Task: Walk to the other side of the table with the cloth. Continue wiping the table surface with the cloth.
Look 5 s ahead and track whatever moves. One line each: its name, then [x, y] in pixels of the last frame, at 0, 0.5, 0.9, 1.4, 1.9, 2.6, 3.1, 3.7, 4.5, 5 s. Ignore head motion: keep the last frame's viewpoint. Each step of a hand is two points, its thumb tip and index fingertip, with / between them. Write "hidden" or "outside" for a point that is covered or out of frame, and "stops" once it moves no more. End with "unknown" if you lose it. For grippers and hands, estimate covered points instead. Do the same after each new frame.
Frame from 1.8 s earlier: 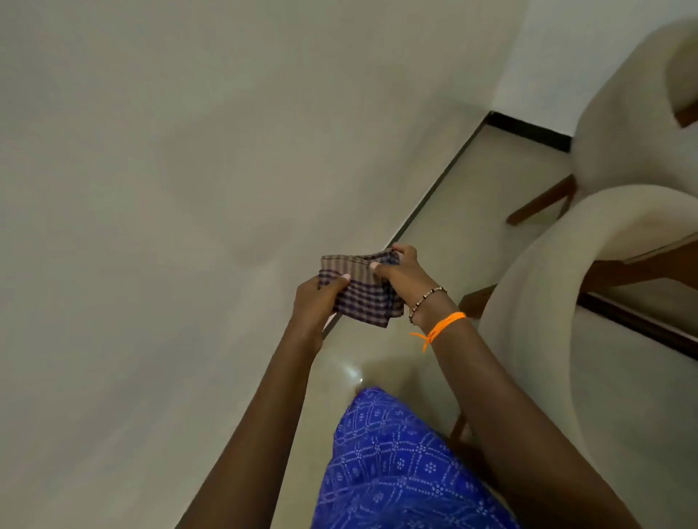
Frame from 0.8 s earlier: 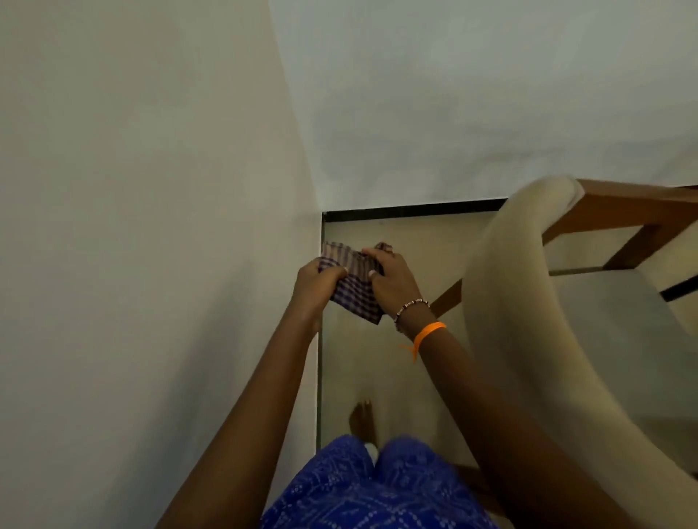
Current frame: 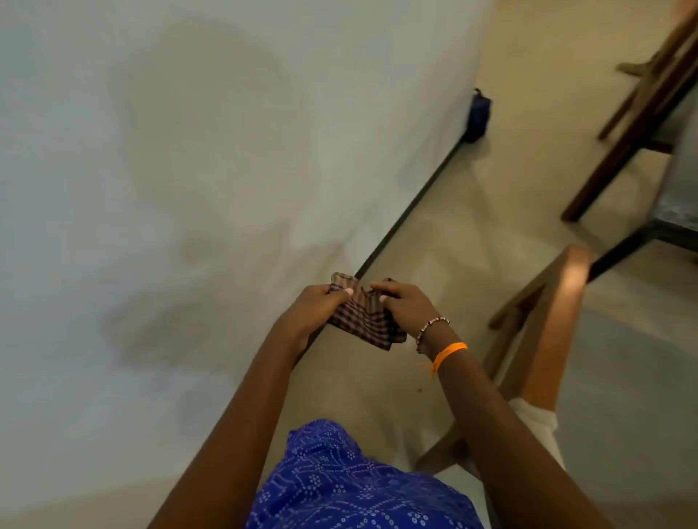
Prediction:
checkered cloth: [364, 311] [526, 172] outside outside outside outside outside outside outside outside
left hand: [352, 289]/[355, 298] [525, 163]/[523, 165] [696, 126]/outside outside outside outside outside outside outside outside
right hand: [382, 301]/[368, 289] [540, 180]/[551, 162] outside outside outside outside outside outside outside outside

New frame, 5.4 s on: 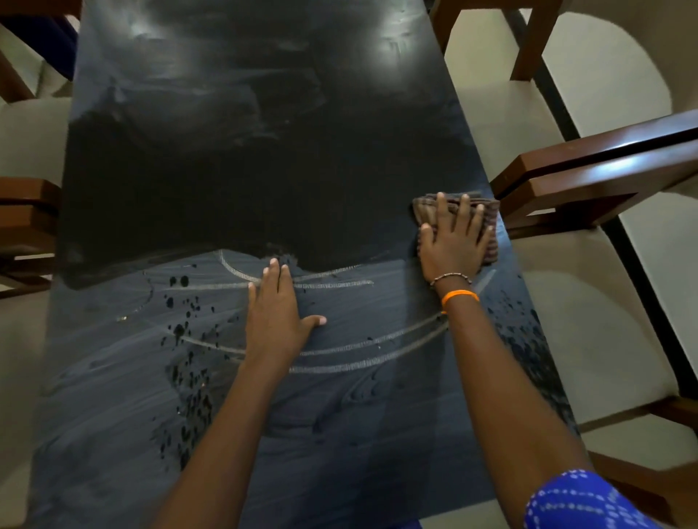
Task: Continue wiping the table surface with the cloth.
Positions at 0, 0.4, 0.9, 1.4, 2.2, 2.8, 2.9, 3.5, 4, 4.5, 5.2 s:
checkered cloth: [456, 226] [277, 231] [53, 296] [257, 274] [82, 229] [150, 348] [229, 335] [158, 361] [239, 369] [97, 459] [304, 454]
left hand: [324, 309]/[280, 257] [217, 327]/[181, 284] [33, 414]/outside [66, 409]/[40, 368] [40, 442]/[34, 389] [63, 487]/[1, 451] [77, 493]/[18, 459] [45, 515]/[37, 457] outside/[43, 472] outside/[35, 484] outside/[49, 506]
right hand: [427, 228]/[444, 195] [247, 249]/[256, 209] [22, 341]/[10, 307] [244, 293]/[249, 254] [63, 256]/[55, 221] [136, 391]/[121, 349] [212, 367]/[205, 326] [128, 394]/[131, 347] [222, 398]/[228, 350] [62, 512]/[60, 454] [268, 467]/[288, 418]

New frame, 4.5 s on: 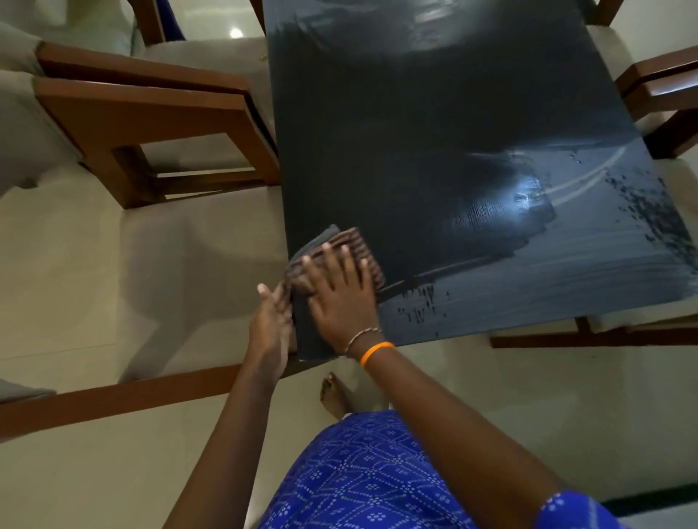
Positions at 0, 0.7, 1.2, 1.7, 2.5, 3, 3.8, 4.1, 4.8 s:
checkered cloth: [334, 264] [487, 268] [319, 318] [517, 310] [511, 289] [692, 273] [661, 229] [537, 221] [624, 191]
left hand: [264, 284]/[290, 280] [265, 307]/[295, 301] [246, 322]/[285, 314] [280, 325]/[301, 315] [433, 312]/[406, 268] [507, 281]/[485, 239] [520, 256]/[495, 216] [490, 248]/[469, 211] [475, 232]/[444, 200]
right hand: [312, 299]/[308, 259] [454, 281]/[470, 245] [307, 361]/[290, 324] [502, 336]/[496, 298] [492, 314]/[481, 293] [659, 274]/[672, 252] [630, 233]/[636, 210] [508, 242]/[507, 210] [588, 192]/[602, 164]

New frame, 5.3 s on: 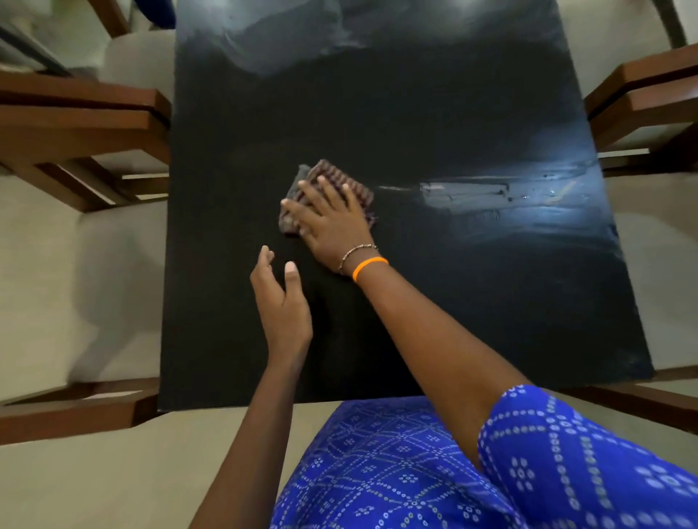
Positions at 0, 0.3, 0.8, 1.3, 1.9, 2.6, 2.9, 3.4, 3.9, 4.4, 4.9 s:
checkered cloth: [325, 199] [504, 167] [393, 178] [397, 200] [388, 212] [575, 134] [581, 148] [621, 321] [592, 195] [611, 314] [255, 339]
left hand: [286, 264]/[263, 244] [334, 242]/[310, 218] [279, 234]/[260, 214] [276, 220]/[254, 200] [296, 208]/[281, 193] [465, 248]/[441, 205] [497, 256]/[482, 212] [528, 264]/[516, 220] [500, 301]/[486, 255] [421, 359]/[403, 311] [210, 454]/[177, 417]
right hand: [305, 229]/[289, 203] [474, 179]/[478, 148] [361, 197]/[367, 159] [374, 234]/[367, 201] [358, 242]/[357, 204] [549, 145]/[559, 113] [559, 162]/[570, 127] [598, 344]/[605, 304] [565, 217]/[576, 179] [575, 310]/[600, 276] [229, 385]/[215, 343]

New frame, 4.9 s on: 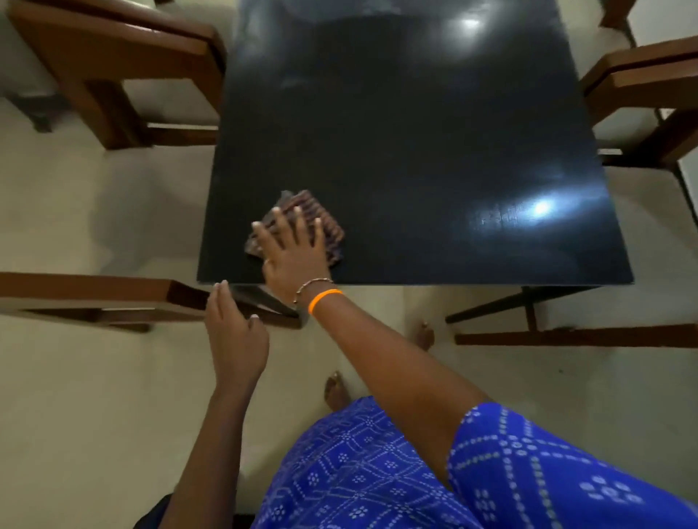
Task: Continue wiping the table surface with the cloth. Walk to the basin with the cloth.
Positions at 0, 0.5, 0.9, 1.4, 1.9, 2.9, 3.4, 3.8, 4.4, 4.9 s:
checkered cloth: [296, 228] [273, 261] [440, 263] [598, 267] outside outside outside outside outside outside
left hand: [249, 318]/[221, 282] [252, 329]/[215, 292] [375, 328]/[365, 278] [495, 329]/[486, 280] [679, 337]/[664, 295] outside outside outside outside outside
right hand: [268, 266]/[259, 228] [269, 293]/[240, 269] [440, 283]/[414, 263] [597, 286]/[571, 259] outside outside outside outside outside outside

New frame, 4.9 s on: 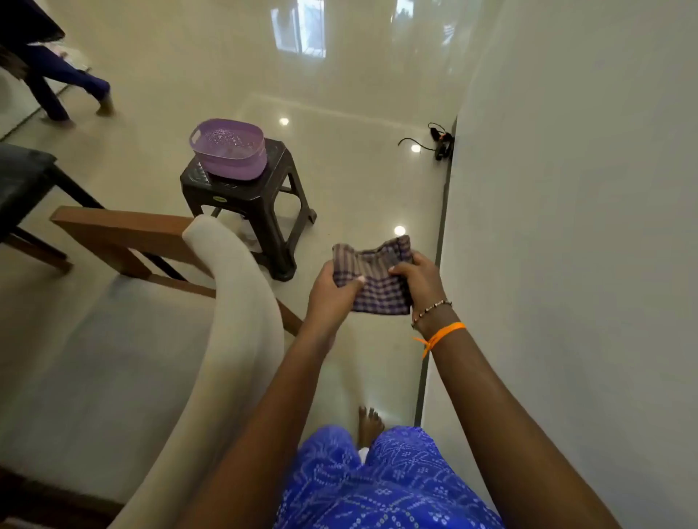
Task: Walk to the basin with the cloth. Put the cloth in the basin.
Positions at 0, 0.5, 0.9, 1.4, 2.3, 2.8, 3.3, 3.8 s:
checkered cloth: [373, 276] [328, 113] [291, 34] outside [26, 42] outside [124, 94] [217, 127]
left hand: [361, 278]/[351, 260] [320, 104]/[310, 103] [283, 27]/[273, 36] outside/[218, 5] [19, 43]/[12, 46] outside [128, 84]/[137, 94] [211, 116]/[221, 129]
right hand: [389, 276]/[384, 262] [335, 113]/[331, 101] [296, 30]/[296, 18] outside [25, 36]/[9, 43] outside [115, 97]/[127, 110] [203, 133]/[223, 139]

